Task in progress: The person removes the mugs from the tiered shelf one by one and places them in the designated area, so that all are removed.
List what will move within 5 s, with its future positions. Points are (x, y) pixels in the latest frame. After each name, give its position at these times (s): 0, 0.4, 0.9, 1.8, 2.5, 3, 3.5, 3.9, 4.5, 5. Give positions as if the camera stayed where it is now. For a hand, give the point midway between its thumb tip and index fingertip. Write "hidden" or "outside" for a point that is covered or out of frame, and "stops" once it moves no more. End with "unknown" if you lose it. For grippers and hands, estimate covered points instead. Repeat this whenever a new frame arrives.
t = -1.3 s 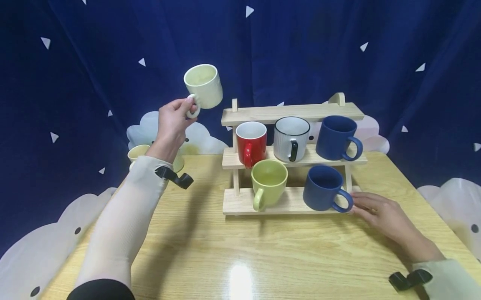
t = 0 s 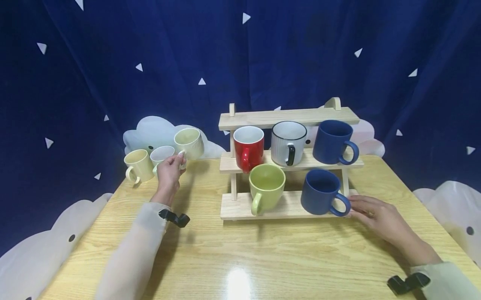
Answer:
cream ceramic mug: (189, 144) (190, 153) (189, 158) (193, 161) stops
left hand: (185, 155) (187, 163) (187, 167) (189, 170) (198, 158) (221, 162) (241, 167) (250, 162) (238, 159) (236, 157)

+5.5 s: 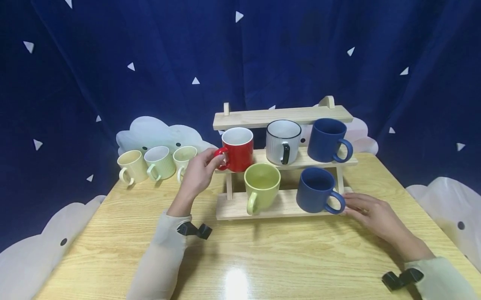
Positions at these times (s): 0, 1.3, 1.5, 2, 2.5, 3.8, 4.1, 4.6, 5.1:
red mug with white interior: (238, 149) (186, 161) (179, 163) (163, 173) (147, 182) (105, 194) (107, 195) stops
left hand: (226, 157) (174, 170) (167, 172) (150, 185) (134, 194) (99, 204) (99, 204) (98, 207) (95, 207)

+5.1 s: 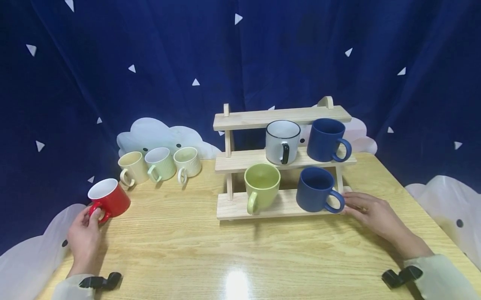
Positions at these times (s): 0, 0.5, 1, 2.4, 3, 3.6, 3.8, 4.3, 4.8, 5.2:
left hand: (97, 208) (94, 208) (92, 205) (187, 177) (228, 172) (271, 160) (280, 156) (287, 152) (274, 147) (273, 147)

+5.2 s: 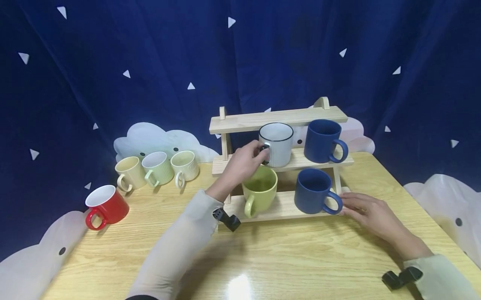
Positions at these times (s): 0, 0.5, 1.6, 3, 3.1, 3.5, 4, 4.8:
white ribbed mug with black rim and handle: (276, 145) (275, 145) (263, 145) (177, 164) (172, 166) (159, 176) (146, 190) (139, 199)
left hand: (269, 149) (268, 151) (249, 143) (159, 168) (155, 171) (143, 182) (133, 196) (128, 207)

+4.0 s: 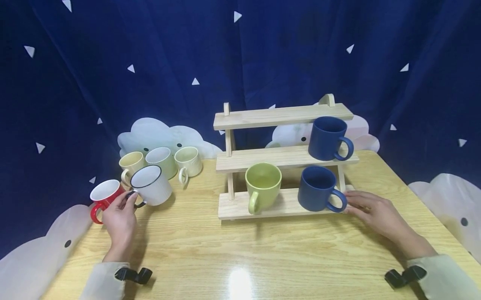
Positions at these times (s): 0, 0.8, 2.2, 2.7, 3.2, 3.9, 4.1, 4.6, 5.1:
white ribbed mug with black rim and handle: (151, 186) (144, 195) stops
left hand: (137, 191) (132, 202) (131, 200) (140, 196) (175, 183) (243, 161) (258, 156) (297, 151) (328, 153)

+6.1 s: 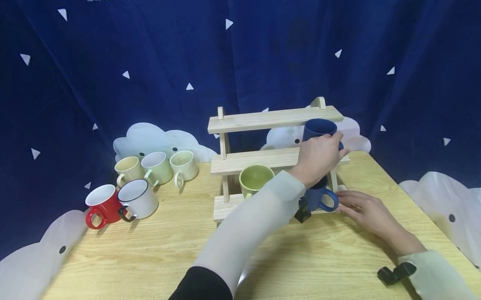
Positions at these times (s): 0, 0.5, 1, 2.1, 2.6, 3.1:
dark blue mug: (319, 138) (316, 138) (311, 139) (303, 141) (298, 139) (275, 127)
left hand: (345, 147) (335, 145) (318, 146) (291, 146) (284, 145) (261, 135)

